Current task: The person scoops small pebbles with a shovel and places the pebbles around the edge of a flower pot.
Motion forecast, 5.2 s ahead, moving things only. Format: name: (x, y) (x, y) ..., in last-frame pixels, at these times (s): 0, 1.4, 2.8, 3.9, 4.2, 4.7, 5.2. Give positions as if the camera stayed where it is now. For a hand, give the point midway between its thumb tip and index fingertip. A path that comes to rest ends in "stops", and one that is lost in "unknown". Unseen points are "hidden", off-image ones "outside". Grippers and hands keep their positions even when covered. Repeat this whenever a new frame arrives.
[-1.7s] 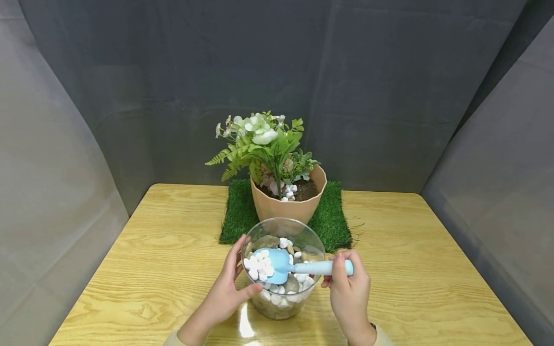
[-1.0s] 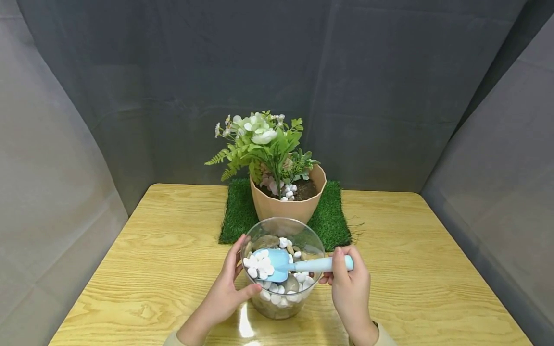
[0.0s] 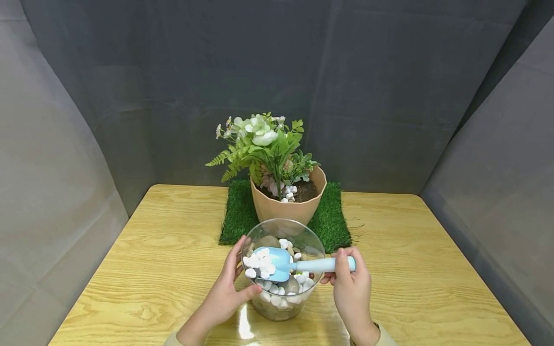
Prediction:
light blue shovel: (300, 266) (311, 260) (337, 203) (344, 189) (345, 187) stops
scoop of small white pebbles: (260, 262) (272, 255) (299, 195) (311, 185) stops
right hand: (342, 250) (356, 249) (379, 194) (379, 181) (381, 179) (379, 174) (378, 172)

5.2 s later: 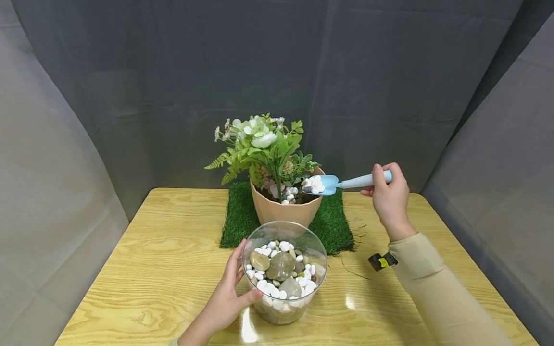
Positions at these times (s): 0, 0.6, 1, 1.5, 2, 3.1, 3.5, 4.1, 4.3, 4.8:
light blue shovel: (346, 184) (348, 182) (350, 179) (349, 176) (342, 175) (341, 226) (328, 245) (313, 249) stops
scoop of small white pebbles: (313, 185) (312, 187) (312, 188) (304, 192) (301, 196) stops
right hand: (380, 171) (379, 168) (382, 165) (379, 161) (365, 167) (374, 213) (348, 232) (324, 246) (323, 245) (324, 242)

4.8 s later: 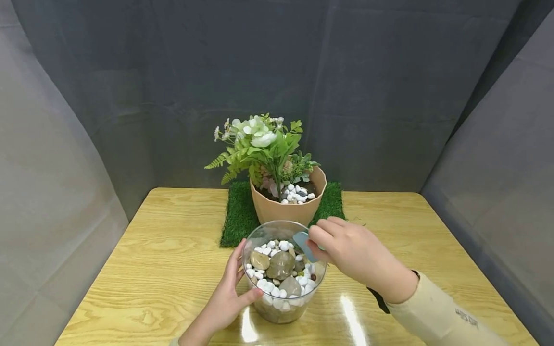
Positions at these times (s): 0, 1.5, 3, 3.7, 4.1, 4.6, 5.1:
light blue shovel: (311, 244) (318, 238) (319, 241) (322, 245) (318, 246) stops
right hand: (323, 240) (332, 224) (341, 222) (348, 222) stops

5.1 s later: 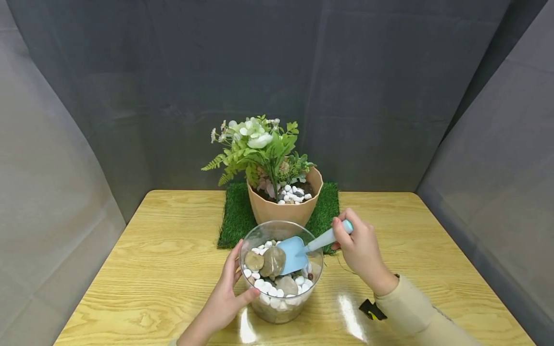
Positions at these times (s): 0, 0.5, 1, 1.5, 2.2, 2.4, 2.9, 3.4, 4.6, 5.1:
light blue shovel: (313, 245) (309, 248) (309, 250) (309, 254) (313, 255) (313, 255) (314, 254) (315, 255) (324, 250) (339, 231)
large flat gray-brown stone: (274, 261) (272, 262) (271, 261) (270, 264) (271, 258) (271, 257) (271, 255) (271, 252) (281, 245) (294, 226)
right hand: (341, 223) (336, 225) (338, 228) (343, 232) (351, 238) (352, 239) (352, 241) (352, 241) (364, 237) (380, 218)

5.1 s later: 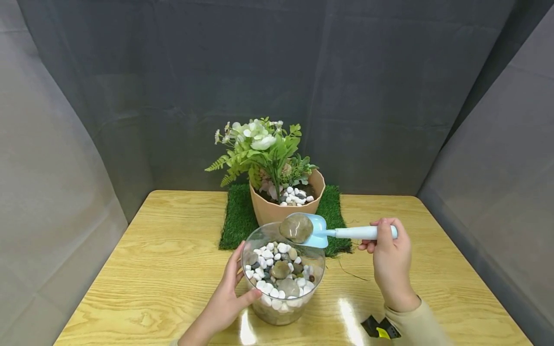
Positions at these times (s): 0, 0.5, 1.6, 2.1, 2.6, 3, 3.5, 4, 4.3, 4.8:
light blue shovel: (341, 233) (348, 198) (345, 184) (346, 180) (335, 178) (325, 184) (336, 210) (336, 249) (333, 261) (336, 269)
large flat gray-brown stone: (296, 228) (308, 192) (312, 181) (304, 181) (300, 185) stops
right hand: (382, 220) (386, 189) (379, 173) (378, 167) (369, 167) (357, 176) (376, 204) (378, 239) (375, 255) (381, 272)

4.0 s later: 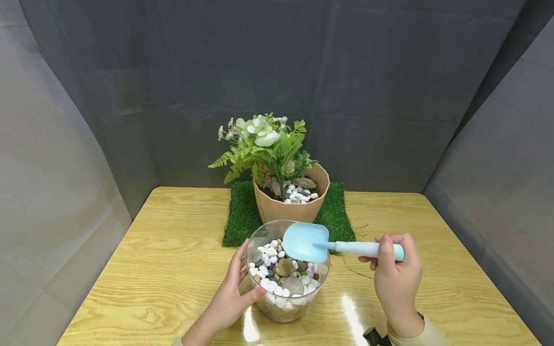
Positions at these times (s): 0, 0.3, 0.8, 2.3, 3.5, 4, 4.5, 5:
light blue shovel: (341, 247) (338, 260) (342, 267) (337, 251) (307, 244) (310, 238) (310, 233) (310, 232)
right hand: (385, 238) (381, 254) (387, 271) (371, 250) (325, 250) (327, 237) (326, 224) (327, 220)

